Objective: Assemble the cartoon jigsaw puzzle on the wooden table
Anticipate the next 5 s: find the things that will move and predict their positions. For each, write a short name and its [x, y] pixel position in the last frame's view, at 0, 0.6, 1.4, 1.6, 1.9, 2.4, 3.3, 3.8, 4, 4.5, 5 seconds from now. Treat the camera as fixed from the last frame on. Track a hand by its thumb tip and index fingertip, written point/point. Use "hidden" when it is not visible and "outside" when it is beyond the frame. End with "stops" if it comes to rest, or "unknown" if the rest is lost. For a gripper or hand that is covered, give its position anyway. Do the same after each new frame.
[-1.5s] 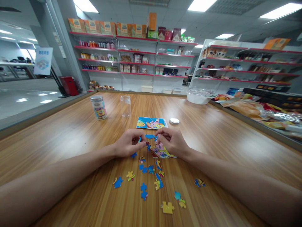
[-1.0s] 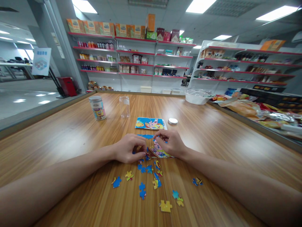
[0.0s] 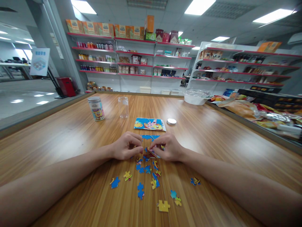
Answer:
left hand: [144, 149]/[140, 157] [141, 157]/[147, 163] [135, 132]/[139, 132] [138, 137]/[143, 138] [139, 140]/[145, 135] [143, 152]/[147, 153] [144, 159]/[145, 159] [144, 157]/[142, 155] [145, 159]/[143, 155] [144, 160]/[146, 156] [147, 158]/[147, 154]

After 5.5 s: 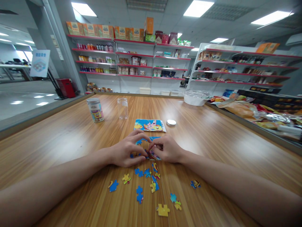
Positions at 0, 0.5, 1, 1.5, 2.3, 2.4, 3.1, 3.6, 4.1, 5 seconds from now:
left hand: [145, 159]/[148, 159] [144, 159]/[148, 163] [145, 160]/[148, 164] [137, 133]/[140, 134] [136, 138]/[138, 141] [137, 137]/[138, 140] [138, 138]/[141, 140] [139, 154]/[140, 154] [139, 156]/[141, 155] [139, 158]/[142, 154]
right hand: [154, 149]/[151, 152] [153, 149]/[150, 150] [154, 149]/[151, 150] [155, 148]/[151, 150] [155, 157]/[149, 160] [156, 146]/[151, 149] [160, 133]/[157, 138] stops

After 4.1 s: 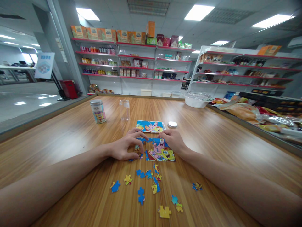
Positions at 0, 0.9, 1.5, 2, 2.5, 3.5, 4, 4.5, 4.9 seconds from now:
multicolored puzzle piece: [141, 156] [142, 156] [141, 155] [147, 146] [148, 146] [150, 153] stops
left hand: [140, 158]/[143, 156] [141, 160]/[143, 155] [142, 159]/[140, 155] [149, 147]/[146, 145] [147, 145]/[147, 146] [147, 155]/[151, 158] [148, 154]/[153, 158] [142, 137]/[143, 141] [136, 138]/[139, 139]
right hand: [161, 135]/[158, 139] [161, 135]/[158, 140] [160, 135]/[157, 139] [148, 147]/[147, 142] [153, 141]/[150, 140] [160, 141]/[152, 142] [162, 142]/[152, 144] [162, 143]/[153, 147] [161, 144]/[154, 147]

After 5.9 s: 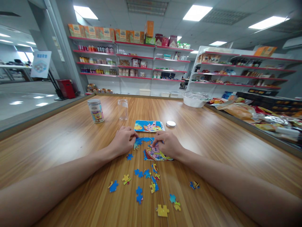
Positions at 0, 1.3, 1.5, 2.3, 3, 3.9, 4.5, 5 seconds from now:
left hand: [135, 137]/[138, 139] [139, 138]/[142, 139] [141, 141]/[144, 141] [145, 156]/[152, 143] [142, 150]/[150, 151] [136, 140]/[142, 138] [139, 139]/[143, 139] [139, 139]/[144, 138]
right hand: [159, 143]/[152, 145] [150, 149]/[148, 146] [150, 140]/[150, 140] [147, 143]/[145, 141] [158, 145]/[149, 147] [164, 140]/[155, 139] stops

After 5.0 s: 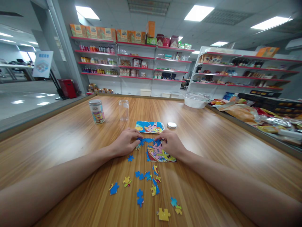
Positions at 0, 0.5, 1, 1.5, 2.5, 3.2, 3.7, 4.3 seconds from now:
blue puzzle piece: [140, 175] [140, 175] [140, 175] [140, 175] [140, 175] [137, 178] [156, 135] [152, 140]
left hand: [140, 141]/[144, 140] [129, 125]/[128, 129] [137, 135]/[137, 138] [139, 140]/[139, 142] [138, 138]/[139, 140] [140, 139]/[142, 140] [143, 145]/[147, 145] [149, 144]/[151, 135]
right hand: [164, 142]/[155, 141] [164, 134]/[158, 132] [161, 138]/[157, 137] [162, 139]/[158, 137] [140, 180]/[141, 175] [142, 179]/[137, 175] [156, 136]/[155, 132] [153, 137]/[152, 139]

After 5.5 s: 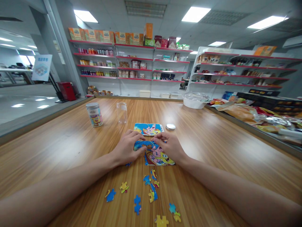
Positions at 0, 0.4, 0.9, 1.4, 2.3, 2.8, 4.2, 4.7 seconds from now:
left hand: [146, 147]/[147, 142] [151, 159]/[152, 144] [137, 145]/[144, 141] [140, 151]/[149, 154] [142, 153]/[149, 156] [141, 153]/[149, 156] [141, 144]/[146, 142] [140, 151]/[151, 153]
right hand: [153, 138]/[153, 140] [154, 141]/[153, 142] [154, 142]/[153, 142] [152, 142]/[151, 142] [161, 144]/[151, 144] [159, 147]/[150, 148] [152, 148]/[149, 144] [152, 148]/[151, 143]

